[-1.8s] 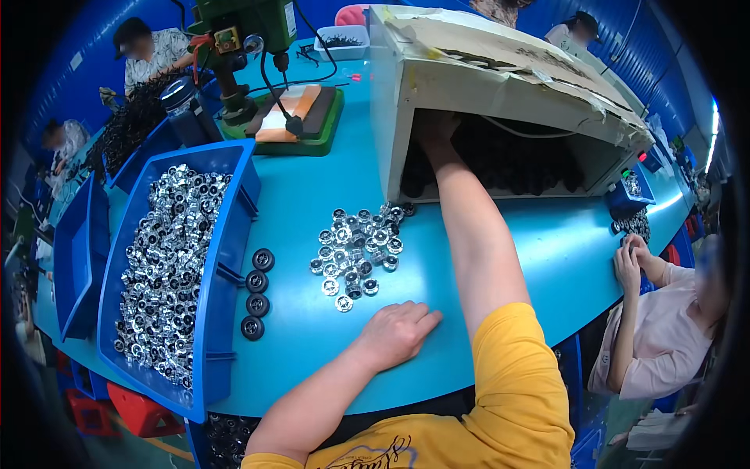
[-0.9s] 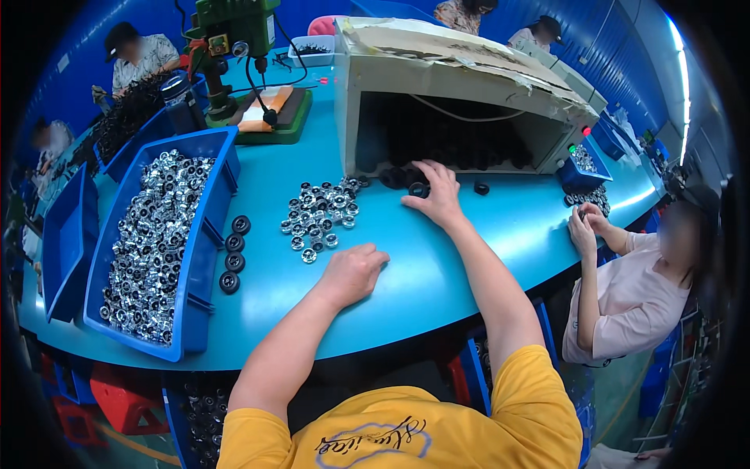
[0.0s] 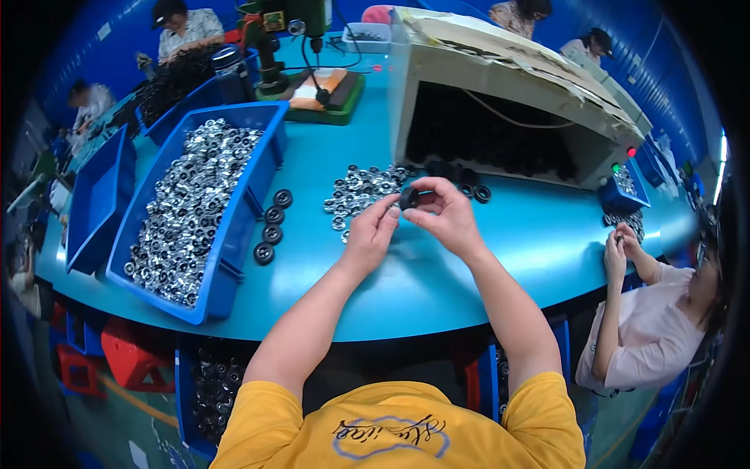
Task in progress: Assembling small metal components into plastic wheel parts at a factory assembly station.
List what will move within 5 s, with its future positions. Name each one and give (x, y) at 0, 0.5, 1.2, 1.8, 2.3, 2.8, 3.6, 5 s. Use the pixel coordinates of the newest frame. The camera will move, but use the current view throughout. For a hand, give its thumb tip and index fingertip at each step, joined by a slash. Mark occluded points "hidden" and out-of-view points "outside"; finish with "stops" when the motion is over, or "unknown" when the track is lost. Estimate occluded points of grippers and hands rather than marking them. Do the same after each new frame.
black rubber tire: (408, 198) (394, 203) (390, 206) (369, 197) (389, 211) (388, 206) (392, 210) (395, 219)
chrome wheel hub: hidden hidden hidden (403, 202) (397, 212) (392, 209) (395, 215) (396, 219)
left hand: (396, 212)/(399, 199) (388, 211)/(387, 210) (385, 209)/(384, 211) (354, 193)/(368, 199) (378, 209)/(386, 214) (389, 215)/(390, 207) (389, 217)/(395, 208) (391, 224)/(395, 203)
right hand: (408, 214)/(412, 186) (393, 220)/(396, 215) (403, 204)/(403, 209) (398, 214)/(405, 201) (391, 226)/(399, 205) (394, 220)/(398, 199) (402, 212)/(402, 204) (399, 215)/(400, 210)

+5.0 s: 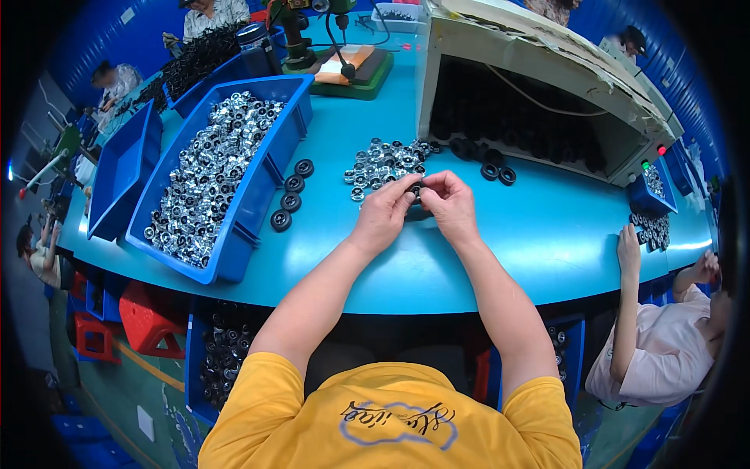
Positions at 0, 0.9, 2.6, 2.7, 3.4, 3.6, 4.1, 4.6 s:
black rubber tire: (416, 192) (311, 220) (295, 234) stops
black rubber tire: (506, 176) (491, 172) (409, 181) (410, 181) (410, 192) (406, 191) (408, 191) (398, 189)
chrome wheel hub: (417, 192) (312, 219) (294, 234) stops
left hand: (412, 197)/(418, 176) (321, 230)/(312, 205) (403, 195)/(404, 186) (404, 195)/(405, 187) (405, 200)/(403, 200) (401, 195)/(400, 196) (401, 194)/(400, 192) (391, 185)/(398, 187)
right hand: (422, 189)/(423, 184) (490, 167)/(489, 159) (406, 203)/(409, 194) (407, 202)/(411, 196) (412, 195)/(413, 199) (406, 200)/(411, 201) (411, 193)/(408, 197) (410, 203)/(409, 187)

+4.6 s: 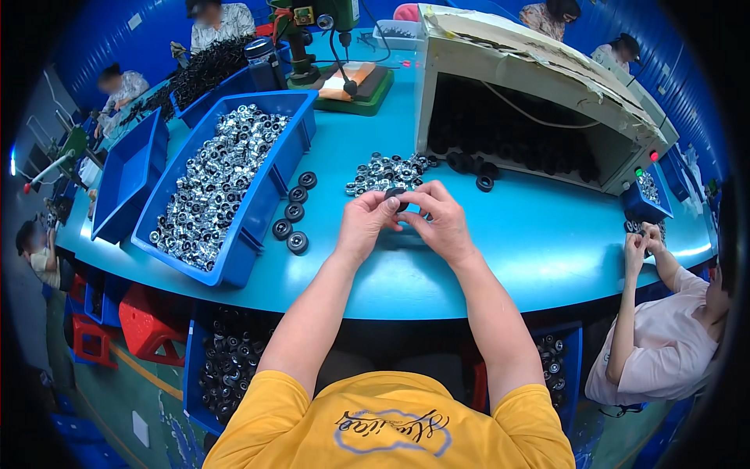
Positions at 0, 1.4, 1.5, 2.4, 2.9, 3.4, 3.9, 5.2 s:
right hand: (407, 214)/(406, 198) (406, 214)/(410, 176) (407, 213)/(412, 175) (401, 219)/(407, 213) (416, 197)/(420, 192) (401, 213)/(408, 186) (402, 210)/(409, 183) (409, 203)/(414, 195)

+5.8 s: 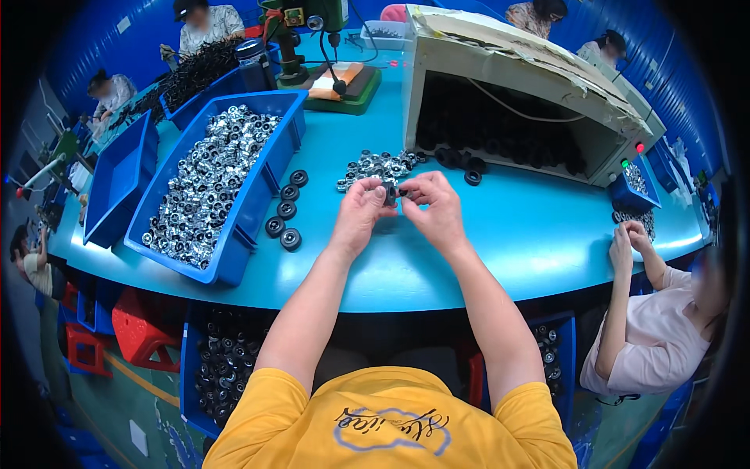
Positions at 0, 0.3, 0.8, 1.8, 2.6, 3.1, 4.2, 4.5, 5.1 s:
left hand: (379, 187)/(385, 184) (389, 194)/(395, 188) (398, 201)/(407, 191) (393, 204)/(400, 194) (389, 203)/(396, 187) (401, 212)/(402, 191) (400, 215)/(400, 185) (402, 216)/(401, 186) (399, 217)/(394, 193)

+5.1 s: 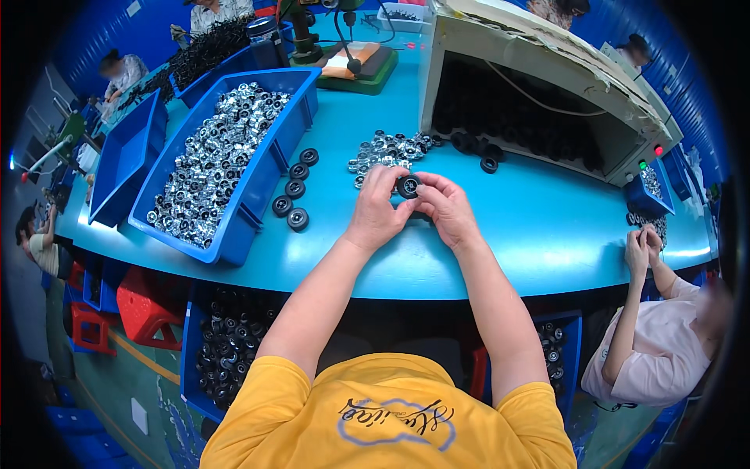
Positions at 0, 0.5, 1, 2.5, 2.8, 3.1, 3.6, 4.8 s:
black rubber tire: (409, 186) (412, 190) (305, 239) (280, 236) stops
black rubber tire: (489, 164) (489, 164) (489, 164) (490, 165) (463, 166) (397, 193) (395, 199) (394, 206)
chrome wheel hub: (410, 186) (417, 190) (305, 237) (280, 235) stops
left hand: (411, 202)/(408, 176) (413, 205)/(414, 178) (318, 249)/(307, 222) (374, 243)/(377, 232) (406, 222)/(407, 210) (392, 202)/(392, 192) (393, 207)/(389, 207) (389, 208)/(391, 208)
right hand: (420, 187)/(413, 178) (422, 185)/(417, 183) (448, 169)/(447, 169) (492, 173)/(495, 164) (458, 178)/(462, 171) (395, 206)/(397, 205) (398, 206)/(397, 206) (393, 219)/(400, 215)

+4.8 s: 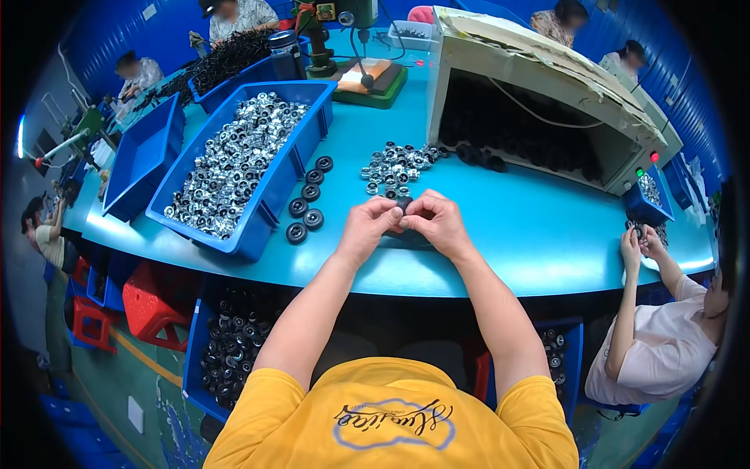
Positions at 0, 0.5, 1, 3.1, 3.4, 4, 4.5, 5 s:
left hand: (398, 210)/(400, 212) (407, 225)/(398, 221) (398, 213)/(399, 212) (409, 221)/(403, 206) (401, 215)/(401, 213) (393, 212)/(391, 209) (389, 204)/(398, 202) (384, 200)/(390, 192)
right hand: (401, 221)/(408, 218) (405, 211)/(405, 215) (404, 217)/(411, 215) (408, 215)/(414, 180) (400, 221)/(409, 179) (403, 213)/(410, 184) (410, 208)/(410, 192) (406, 207)/(403, 211)

